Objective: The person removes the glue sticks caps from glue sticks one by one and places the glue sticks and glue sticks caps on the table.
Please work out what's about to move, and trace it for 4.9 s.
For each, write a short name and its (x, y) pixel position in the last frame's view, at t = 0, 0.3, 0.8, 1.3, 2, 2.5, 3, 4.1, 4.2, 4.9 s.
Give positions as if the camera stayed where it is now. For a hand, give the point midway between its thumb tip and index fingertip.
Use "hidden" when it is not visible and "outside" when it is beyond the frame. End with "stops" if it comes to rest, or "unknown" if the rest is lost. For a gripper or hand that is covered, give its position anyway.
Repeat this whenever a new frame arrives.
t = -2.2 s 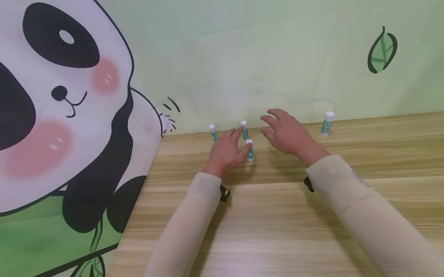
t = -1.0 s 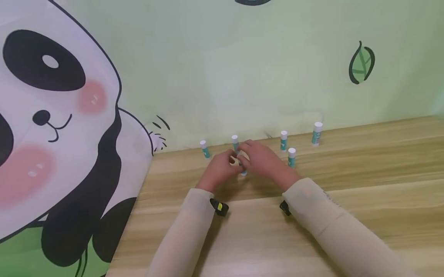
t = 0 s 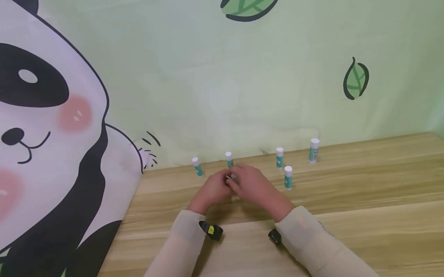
teal and white glue stick: (236, 188) (236, 189) (240, 188) (249, 184) (261, 194) (268, 211) (267, 198) (274, 211) (273, 211) (271, 193)
white glue stick cap: (236, 174) (236, 173) (237, 173) (246, 171) (259, 182) (266, 200) (267, 187) (271, 199) (270, 200) (271, 180)
left hand: (233, 178) (235, 178) (239, 175) (248, 178) (258, 189) (262, 202) (265, 193) (268, 199) (267, 200) (267, 187)
right hand: (225, 175) (227, 174) (229, 171) (236, 171) (248, 182) (257, 197) (256, 185) (259, 194) (260, 196) (258, 180)

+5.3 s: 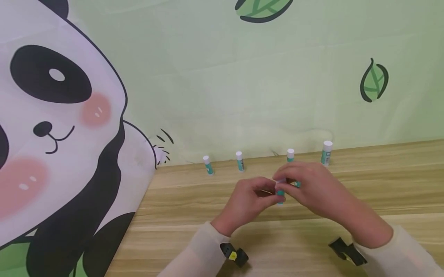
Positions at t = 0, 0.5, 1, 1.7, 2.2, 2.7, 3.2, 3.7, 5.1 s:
teal and white glue stick: (280, 195) (284, 207) (281, 199) (278, 194) (280, 202) (277, 205) (274, 202) (269, 206) (267, 211)
white glue stick cap: (280, 182) (280, 195) (281, 184) (277, 179) (276, 189) (275, 188) (276, 186) (279, 189) hidden
left hand: (277, 190) (278, 198) (278, 191) (274, 187) (276, 192) (273, 198) (270, 197) (264, 202) (262, 207)
right hand: (268, 182) (270, 192) (269, 184) (266, 180) (267, 185) (266, 185) (268, 183) (272, 191) (280, 209)

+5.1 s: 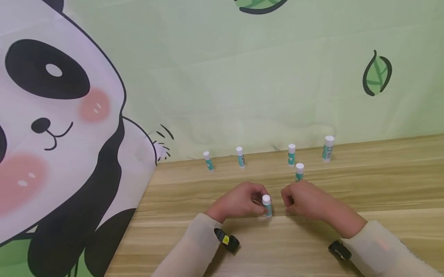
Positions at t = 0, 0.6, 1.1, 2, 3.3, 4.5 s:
left hand: (262, 203) (264, 201) (267, 193) (269, 183) (273, 169) (274, 168)
right hand: (280, 205) (277, 203) (277, 194) (282, 170) (285, 165) (281, 165)

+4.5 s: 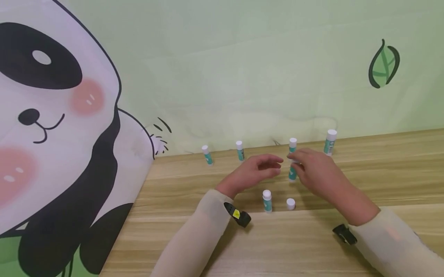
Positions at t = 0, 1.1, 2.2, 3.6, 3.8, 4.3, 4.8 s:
teal and white glue stick: (293, 173) (284, 176) (280, 176) (282, 180) (284, 176) (286, 178) (286, 184)
white glue stick cap: (294, 162) (284, 164) (281, 162) (282, 165) (285, 163) (286, 166) (284, 168)
left hand: (275, 164) (277, 170) (277, 170) (277, 177) (279, 174) (281, 176) (280, 179)
right hand: (282, 160) (272, 160) (270, 160) (272, 166) (274, 163) (275, 166) (275, 169)

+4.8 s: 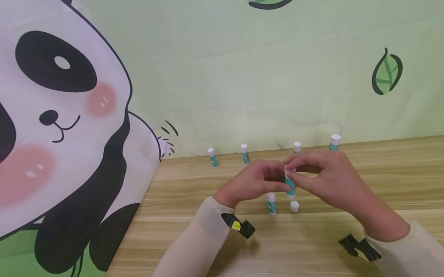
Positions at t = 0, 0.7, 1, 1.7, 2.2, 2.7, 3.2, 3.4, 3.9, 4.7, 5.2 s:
teal and white glue stick: (290, 186) (289, 180) (288, 182) (284, 189) (282, 189) (273, 181) (265, 178) (264, 178) (262, 179) (260, 182) (259, 186)
left hand: (284, 181) (284, 177) (282, 179) (279, 184) (277, 183) (269, 179) (263, 176) (261, 175) (259, 175) (257, 179) (254, 182)
right hand: (280, 171) (280, 168) (279, 170) (278, 174) (280, 173) (281, 171) (281, 172) (280, 174) (281, 178) (284, 183) (288, 188)

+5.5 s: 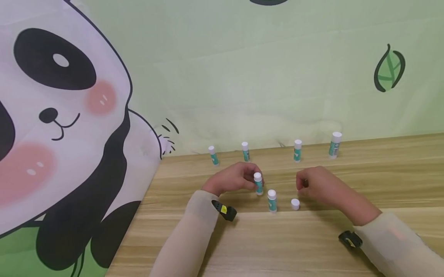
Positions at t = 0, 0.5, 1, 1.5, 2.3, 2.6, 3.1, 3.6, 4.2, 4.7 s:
left hand: (255, 181) (254, 182) (254, 182) (254, 183) (253, 180) (254, 180) (253, 177) (247, 170) (244, 166) (241, 165)
right hand: (292, 187) (293, 188) (293, 188) (293, 189) (289, 186) (288, 186) (287, 185) (282, 183) (275, 177) (269, 171)

